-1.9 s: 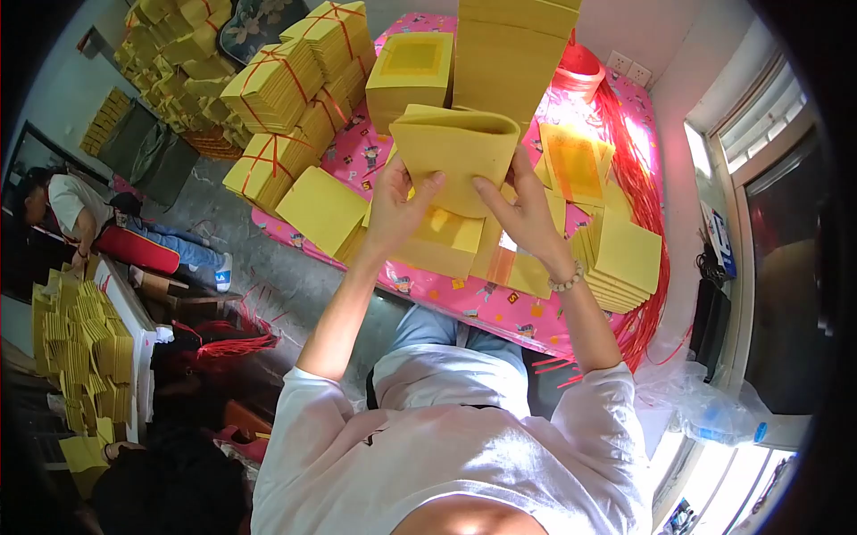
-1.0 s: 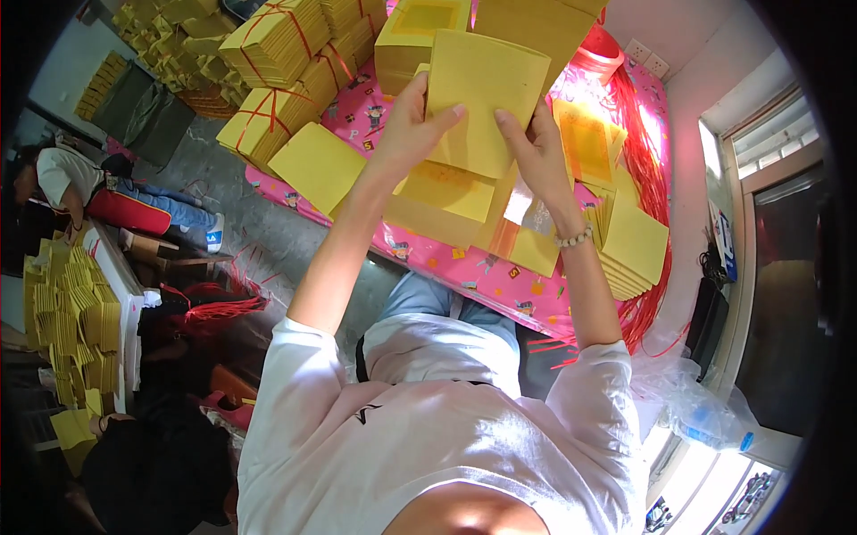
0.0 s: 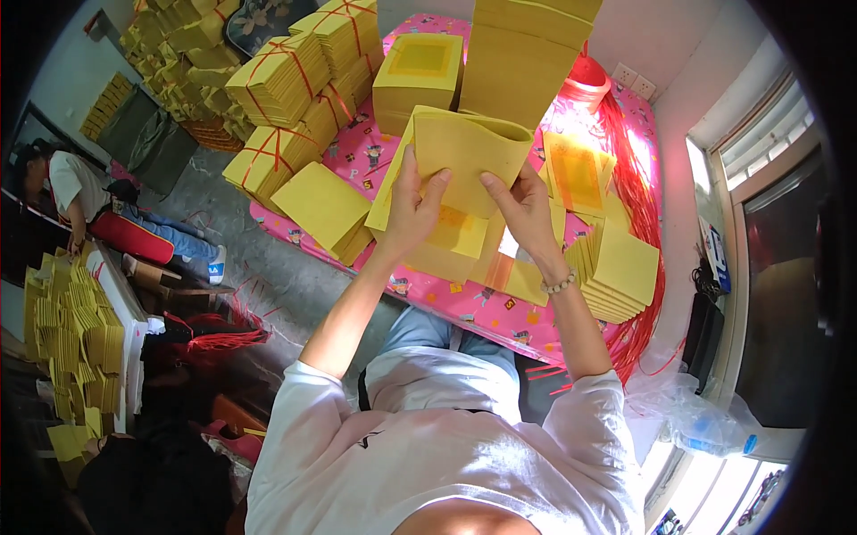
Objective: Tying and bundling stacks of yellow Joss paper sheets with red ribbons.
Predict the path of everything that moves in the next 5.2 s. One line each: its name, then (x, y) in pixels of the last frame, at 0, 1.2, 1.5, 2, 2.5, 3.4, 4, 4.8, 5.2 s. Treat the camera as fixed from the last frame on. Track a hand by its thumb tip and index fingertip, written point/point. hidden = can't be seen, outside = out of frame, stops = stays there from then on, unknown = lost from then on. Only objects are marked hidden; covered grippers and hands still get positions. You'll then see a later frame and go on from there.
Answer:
bunch of yellow joss paper sheets: (467, 159) (485, 178) (474, 181) (463, 200) (440, 206) (361, 222) (317, 200) (331, 208) (334, 209)
left hand: (448, 169)/(439, 141) (467, 173)/(465, 137) (461, 176)/(460, 144) (444, 201)/(441, 157) (419, 209)/(408, 166) (351, 229)/(342, 196) (306, 207)/(303, 200) (324, 214)/(316, 205) (329, 215)/(315, 212)
right hand: (487, 175)/(488, 150) (523, 121)/(512, 130) (511, 157)/(501, 167) (491, 220)/(485, 223) (478, 252)/(479, 264) (397, 198)/(405, 207) (327, 181)/(342, 172) (348, 191)/(353, 174) (351, 191)/(355, 175)

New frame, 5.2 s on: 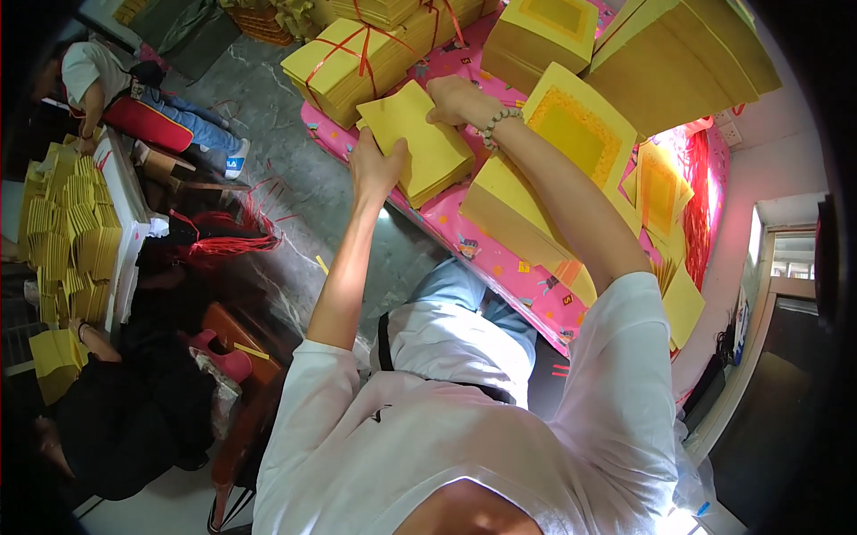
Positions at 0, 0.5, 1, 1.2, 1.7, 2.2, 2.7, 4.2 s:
left hand: (402, 141)/(384, 132) (398, 139)/(349, 113) (394, 139)/(378, 118) (411, 133)/(401, 111) (530, 222)/(534, 201) (531, 215)/(527, 199) (532, 210)/(526, 196) (574, 178)/(564, 177)
right hand: (434, 120)/(441, 104) (431, 114)/(440, 96) (543, 182)/(552, 165) (566, 247)/(582, 223) (577, 234)/(579, 228) (575, 236)/(579, 229) (578, 240)/(582, 228) (575, 201)/(597, 171)

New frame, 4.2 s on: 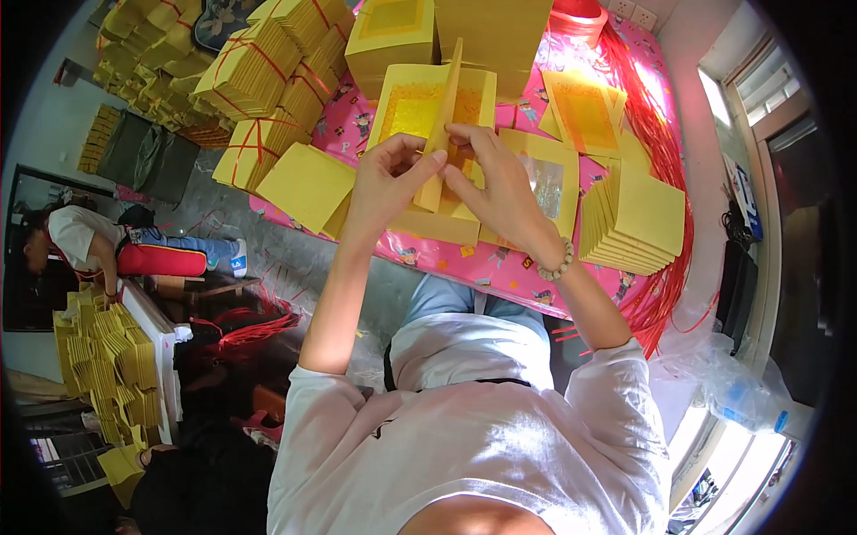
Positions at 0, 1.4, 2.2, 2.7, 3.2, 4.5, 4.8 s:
left hand: (438, 153)/(438, 156) (426, 158)/(434, 160) (425, 156)/(435, 159) (424, 156)/(434, 160) (424, 155)/(435, 159) (423, 167)/(426, 149) (426, 166)/(428, 151)
right hand: (447, 172)/(457, 133) (442, 181)/(465, 135) (443, 181)/(465, 135) (443, 180)/(466, 136) (443, 179)/(466, 136) (467, 216)/(466, 175) (470, 217)/(473, 183)

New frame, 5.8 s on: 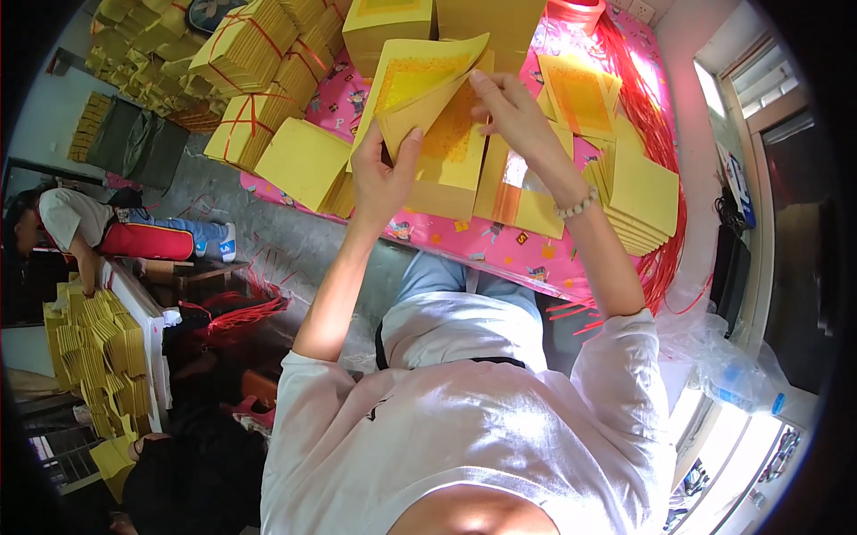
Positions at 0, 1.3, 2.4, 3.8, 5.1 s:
bunch of yellow joss paper sheets with gold foil: (420, 88) (417, 78) (441, 141) (442, 88) (455, 87)
left hand: (416, 132)/(413, 116) (388, 85)/(365, 56) (408, 135)/(425, 114) (426, 105)/(420, 75) (440, 75)/(441, 68)
right hand: (473, 74)/(479, 79) (476, 78)/(475, 47) (524, 162)/(509, 112) (457, 111)/(468, 57) (464, 64)/(460, 64)

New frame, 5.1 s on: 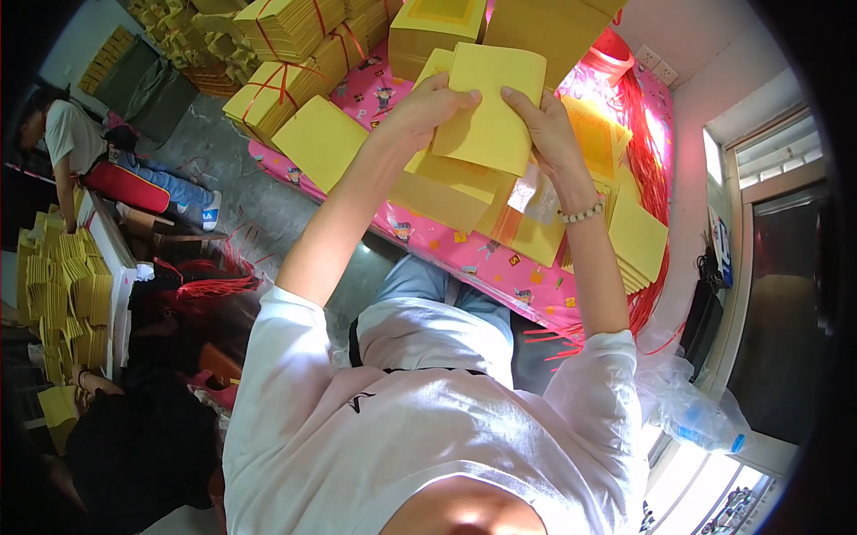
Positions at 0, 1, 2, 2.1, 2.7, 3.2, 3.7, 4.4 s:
bunch of yellow joss paper sheets with gold foil: (490, 107) (497, 106) (510, 166) (505, 174) (459, 215) (452, 222) (420, 201) (327, 217)
left hand: (480, 92)/(480, 86) (470, 113)/(464, 88) (477, 151)/(477, 127) (473, 159)/(474, 135) (428, 195)/(432, 166) (421, 201)/(422, 174) (390, 185)/(388, 159) (306, 228)/(306, 207)
right hand: (506, 88)/(500, 86) (516, 118)/(515, 96) (547, 138)/(541, 127) (543, 146)/(536, 138) (486, 214)/(484, 218) (469, 237)/(459, 234) (453, 242)/(450, 252) (368, 221)/(377, 217)

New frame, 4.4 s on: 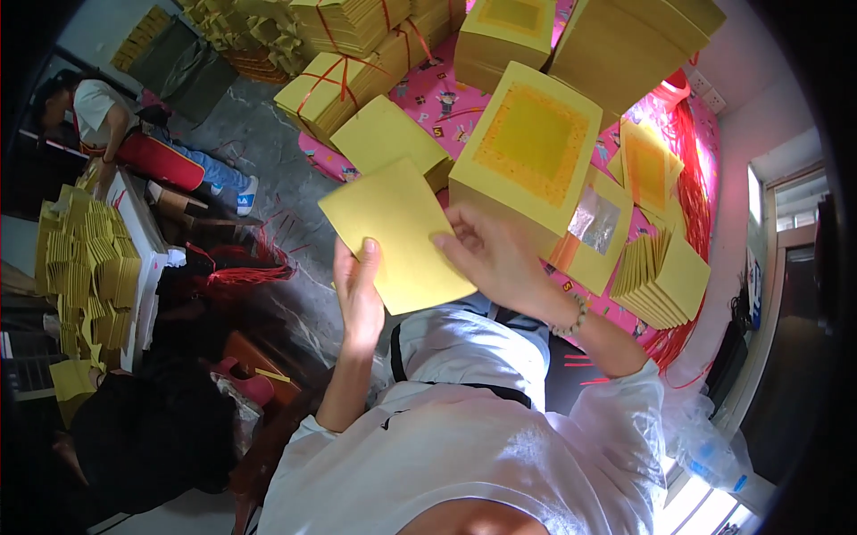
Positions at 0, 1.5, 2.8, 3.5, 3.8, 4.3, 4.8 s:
bunch of yellow joss paper sheets with gold foil: (399, 235) (390, 149) stops
left hand: (368, 241)/(366, 216) (367, 163)/(353, 162) (360, 162)/(343, 163) (496, 201)/(499, 189) (498, 197)/(498, 188) (497, 198)/(497, 189) (540, 203)/(538, 177)
right hand: (440, 242)/(446, 237) (407, 135)/(420, 134) (529, 181)/(538, 167) (550, 214)/(555, 210) (548, 207)/(552, 205) (547, 206)/(551, 207) (554, 200)/(558, 189)

